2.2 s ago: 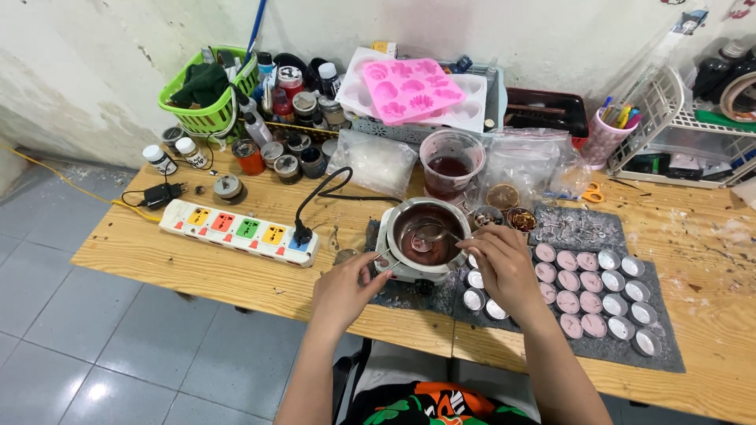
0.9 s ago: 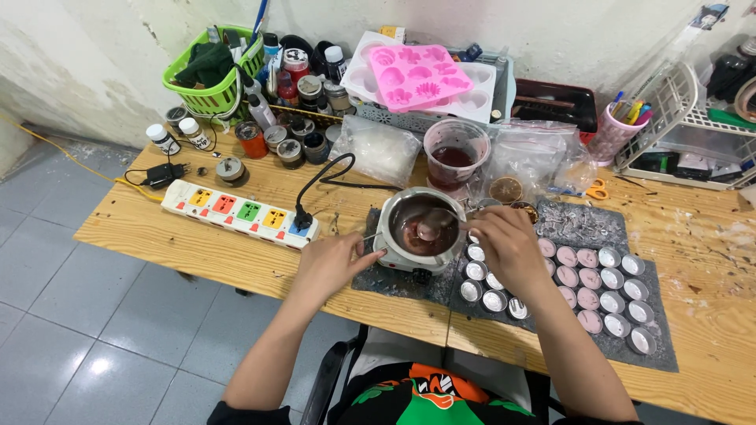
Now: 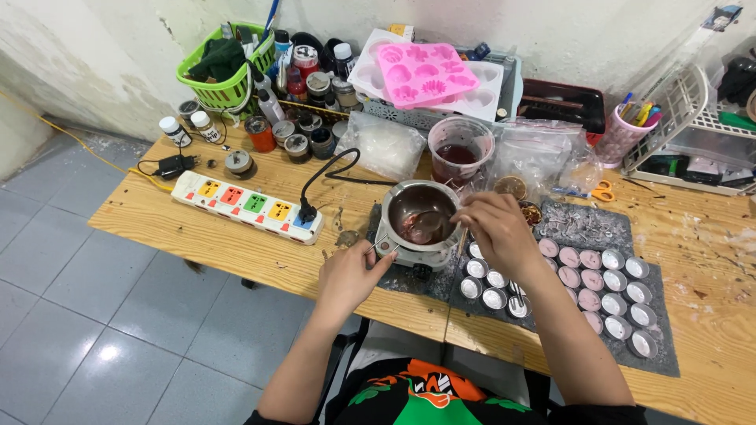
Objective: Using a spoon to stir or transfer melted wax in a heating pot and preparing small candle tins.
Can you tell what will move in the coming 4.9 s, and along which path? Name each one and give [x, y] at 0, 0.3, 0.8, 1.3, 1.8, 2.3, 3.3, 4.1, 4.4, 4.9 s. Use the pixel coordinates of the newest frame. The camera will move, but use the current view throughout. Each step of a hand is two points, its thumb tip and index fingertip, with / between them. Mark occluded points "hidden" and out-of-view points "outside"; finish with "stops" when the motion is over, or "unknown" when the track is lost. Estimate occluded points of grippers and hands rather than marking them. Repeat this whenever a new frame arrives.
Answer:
metal spoon: [442, 221] [451, 213] [434, 225] [434, 225] [434, 225] [434, 225] [434, 225] [453, 204] [438, 218] [452, 214]
left hand: [395, 257]/[367, 270] [399, 257]/[375, 267] [400, 256]/[378, 261] [402, 257]/[379, 264] [402, 257]/[380, 264] [404, 257]/[381, 263] stops
right hand: [459, 224]/[454, 221] [471, 219]/[466, 212] [430, 296]/[433, 273] [440, 291]/[427, 279] [432, 300]/[427, 292] [443, 297]/[419, 285] [479, 249]/[494, 218] [473, 208]/[467, 203] [457, 220]/[449, 210] [464, 219]/[462, 215]

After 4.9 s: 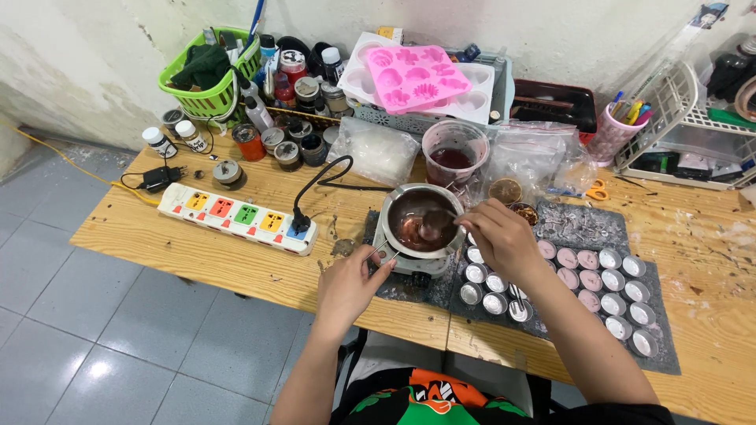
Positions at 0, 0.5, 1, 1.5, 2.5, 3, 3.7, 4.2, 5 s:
metal spoon: [448, 221] [451, 218] [459, 223] [450, 251] stops
metal tweezers: [516, 296] [516, 296] [516, 296] [520, 282] [466, 219] [447, 222] [442, 220] [442, 214] [456, 212]
pink wax disc: hidden hidden hidden hidden [427, 227] [429, 230] [422, 224] [423, 217] [410, 235]
left hand: [394, 264]/[376, 266] [393, 264]/[375, 266] [393, 264]/[375, 265] [390, 264]/[374, 256] [389, 262]/[373, 245] [386, 260]/[369, 240] [386, 260]/[369, 244] [386, 260]/[368, 244] [385, 264]/[361, 252]
right hand: [460, 226]/[458, 222] [465, 223]/[464, 217] [473, 206]/[468, 210] [514, 239]/[525, 243] [476, 219]/[466, 205] [459, 225]/[460, 217] [453, 218]/[455, 213] [450, 211]/[452, 208] [466, 217]/[473, 215]

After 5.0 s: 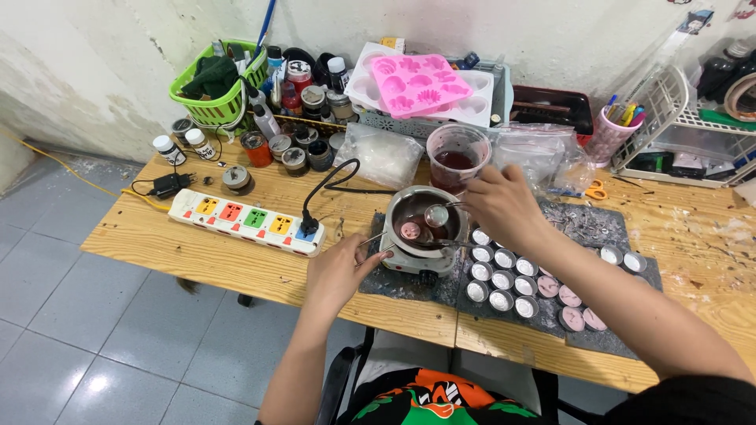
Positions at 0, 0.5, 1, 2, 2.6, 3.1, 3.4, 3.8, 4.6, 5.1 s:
metal tweezers: [455, 204] [477, 232] [479, 233] [588, 256] [570, 300] [577, 282] [535, 270] [545, 294] stops
small aluminium candle tin: [437, 216] [450, 232] [449, 232] [547, 252] [545, 307] stops
pink wax disc: [410, 230] [410, 230] [410, 230] [410, 230] [410, 230] [410, 230] [410, 230] [410, 230] [422, 221] [414, 231]
left hand: [387, 259]/[364, 248] [387, 260]/[360, 250] [388, 265]/[362, 257] [387, 275]/[366, 259] [387, 274]/[369, 256] [381, 272]/[368, 252] [380, 266]/[367, 245] [389, 266]/[370, 252] [390, 267]/[372, 261] [389, 269]/[372, 262]
right hand: [465, 212]/[471, 209] [491, 244]/[492, 236] [492, 246]/[493, 238] [604, 261]/[599, 252] [597, 317]/[585, 304] [570, 287]/[573, 279] [536, 280]/[545, 277] [467, 272]/[473, 243] [470, 233]/[466, 231] [486, 218]/[471, 221]

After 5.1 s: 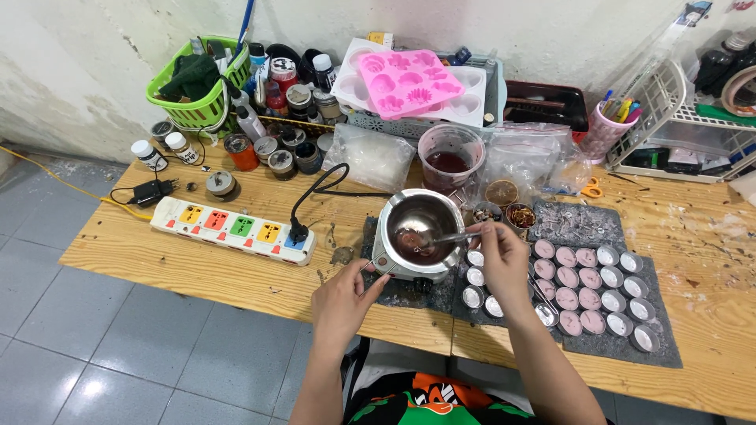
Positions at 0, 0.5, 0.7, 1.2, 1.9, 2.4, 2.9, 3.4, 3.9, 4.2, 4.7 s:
metal spoon: [450, 238] [450, 236] [446, 233] [450, 237] [453, 222] [449, 233] [441, 243] [434, 247] [442, 217] [446, 230] [435, 231]
pink wax disc: [412, 241] [416, 244] [421, 246] [419, 242] [419, 247] [421, 248] [422, 248] [426, 247] [428, 239] [426, 246] [416, 237]
right hand: [486, 227]/[471, 229] [471, 248]/[469, 241] [465, 252]/[463, 243] [471, 245]/[466, 237] [495, 222]/[484, 222] [467, 247]/[463, 240] [463, 251]/[459, 246] [452, 256]/[447, 248] [463, 227]/[461, 220] [464, 237]/[463, 231] [454, 240]/[450, 233]

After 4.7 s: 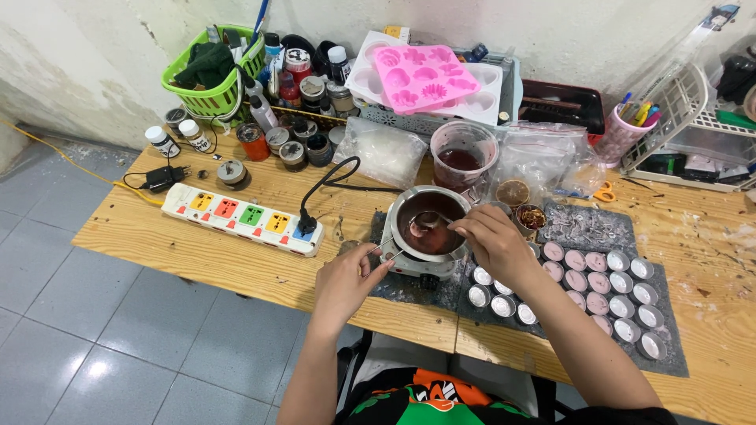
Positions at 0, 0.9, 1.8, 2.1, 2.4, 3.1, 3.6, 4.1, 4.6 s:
metal spoon: [439, 221] [449, 218] [454, 220] [453, 221] [456, 223] [451, 237] [458, 249] stops
metal tweezers: hidden hidden hidden hidden hidden hidden hidden [534, 275] [556, 265]
right hand: [458, 231]/[455, 224] [461, 197]/[464, 204] [463, 239]/[464, 233] [463, 237]/[465, 232] [468, 226]/[473, 224] [465, 228]/[469, 226] [477, 251]/[479, 242] [538, 292]/[552, 286] [562, 256]/[562, 253]

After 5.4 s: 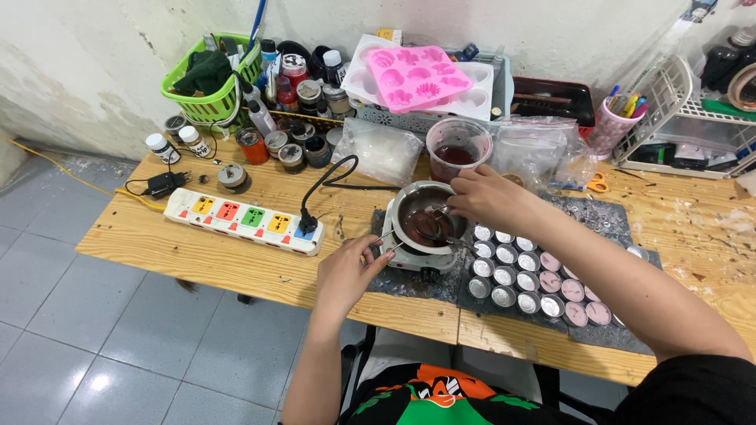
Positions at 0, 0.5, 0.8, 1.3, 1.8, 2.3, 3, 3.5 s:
metal tweezers: [443, 213] [451, 203] [467, 197] [580, 191] [630, 236] [652, 236] [592, 246] [604, 231]
pink tealight in tin: [549, 241] [549, 241] [549, 241] [549, 241] [549, 241] [549, 241] [549, 241] [541, 209]
right hand: [458, 218]/[453, 208] [470, 209]/[468, 207] [485, 205]/[486, 203] [589, 201]/[592, 198] [635, 236]/[639, 237] [650, 239]/[653, 233] [581, 239]/[586, 233] [601, 225]/[610, 221]

